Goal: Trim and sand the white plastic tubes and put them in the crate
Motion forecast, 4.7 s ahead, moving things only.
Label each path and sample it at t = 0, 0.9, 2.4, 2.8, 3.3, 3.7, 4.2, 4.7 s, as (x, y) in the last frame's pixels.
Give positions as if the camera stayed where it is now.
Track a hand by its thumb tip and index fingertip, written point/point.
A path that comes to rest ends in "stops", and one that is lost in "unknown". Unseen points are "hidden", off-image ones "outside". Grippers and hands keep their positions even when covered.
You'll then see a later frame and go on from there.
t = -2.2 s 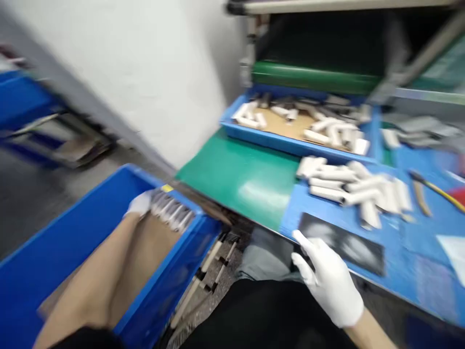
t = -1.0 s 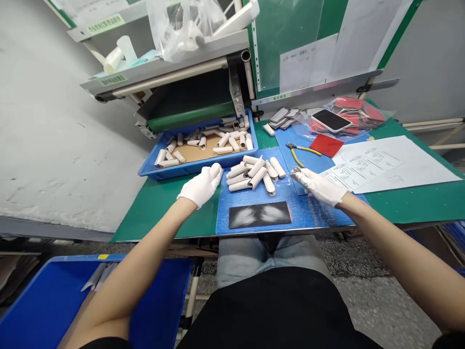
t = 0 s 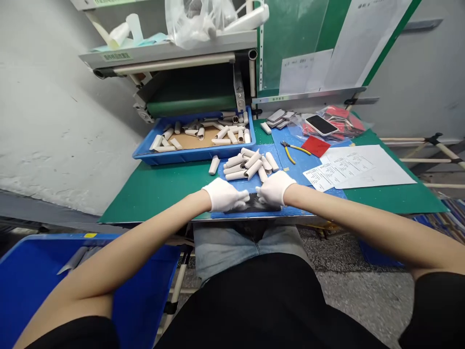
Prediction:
white plastic tube: (242, 198) (229, 197) (232, 200) (236, 204) (240, 202) (233, 204) (237, 202) (238, 206)
white plastic tube: (262, 195) (280, 191) (275, 194) (270, 201) (266, 201) (270, 203) (261, 199) (263, 205)
left hand: (239, 207)/(238, 202) (227, 202)/(226, 192) (234, 204)/(231, 200) (236, 211)/(231, 203) (240, 211)/(236, 202) (241, 210)/(236, 202) (231, 201)/(234, 198) (236, 210)/(241, 203)
right hand: (266, 200)/(270, 197) (279, 199)/(280, 191) (271, 199)/(276, 197) (267, 207)/(271, 199) (263, 204)/(267, 196) (261, 207)/(265, 198) (271, 201)/(265, 193) (264, 207)/(264, 199)

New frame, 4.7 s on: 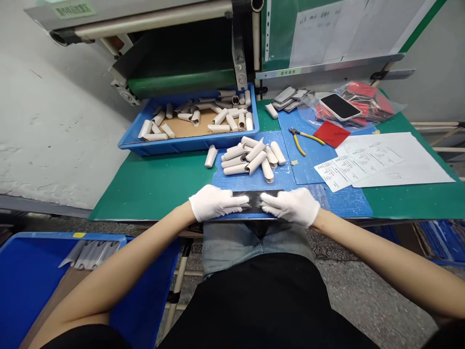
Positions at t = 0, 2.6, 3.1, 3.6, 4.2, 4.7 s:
white plastic tube: (239, 203) (136, 293) hidden hidden hidden hidden
white plastic tube: (267, 203) hidden (115, 256) hidden hidden hidden
white plastic tube: (211, 156) (211, 156) (211, 156) (212, 150) (201, 155) (240, 194)
white plastic tube: (278, 153) (278, 153) (278, 153) (278, 151) (290, 146) (262, 194)
left hand: (236, 209)/(242, 199) (102, 319)/(112, 322) unknown

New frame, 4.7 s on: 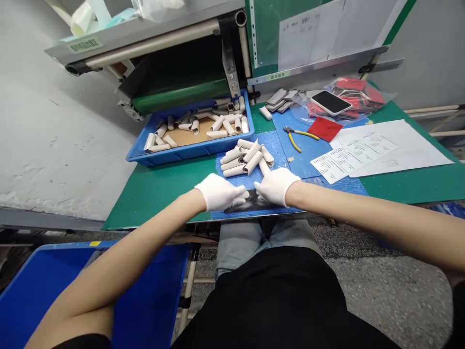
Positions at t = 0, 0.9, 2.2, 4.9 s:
white plastic tube: (240, 196) (228, 195) (240, 197) (242, 203)
white plastic tube: (262, 194) (275, 186) (261, 194) (265, 200)
left hand: (238, 203)/(233, 197) (230, 202)/(225, 195) (242, 201)/(233, 198) (241, 206)/(245, 194)
right hand: (266, 195)/(269, 192) (273, 193)/(280, 185) (265, 197)/(269, 193) (261, 204)/(260, 189)

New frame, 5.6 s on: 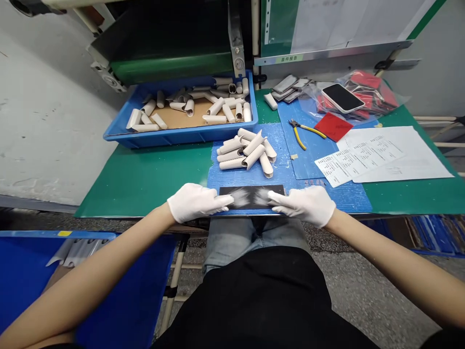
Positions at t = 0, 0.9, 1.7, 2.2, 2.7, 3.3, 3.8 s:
white plastic tube: (225, 201) (236, 198) (122, 203) (111, 279) (117, 280) (125, 280) hidden
white plastic tube: (276, 200) (267, 196) (254, 189) (182, 213) (95, 242) (108, 288) hidden
left hand: (230, 204)/(230, 197) (236, 204)/(239, 197) (124, 211)/(115, 205) (108, 287)/(111, 280) unknown
right hand: (269, 207)/(264, 191) (265, 204)/(261, 192) (261, 202)/(257, 190) unknown

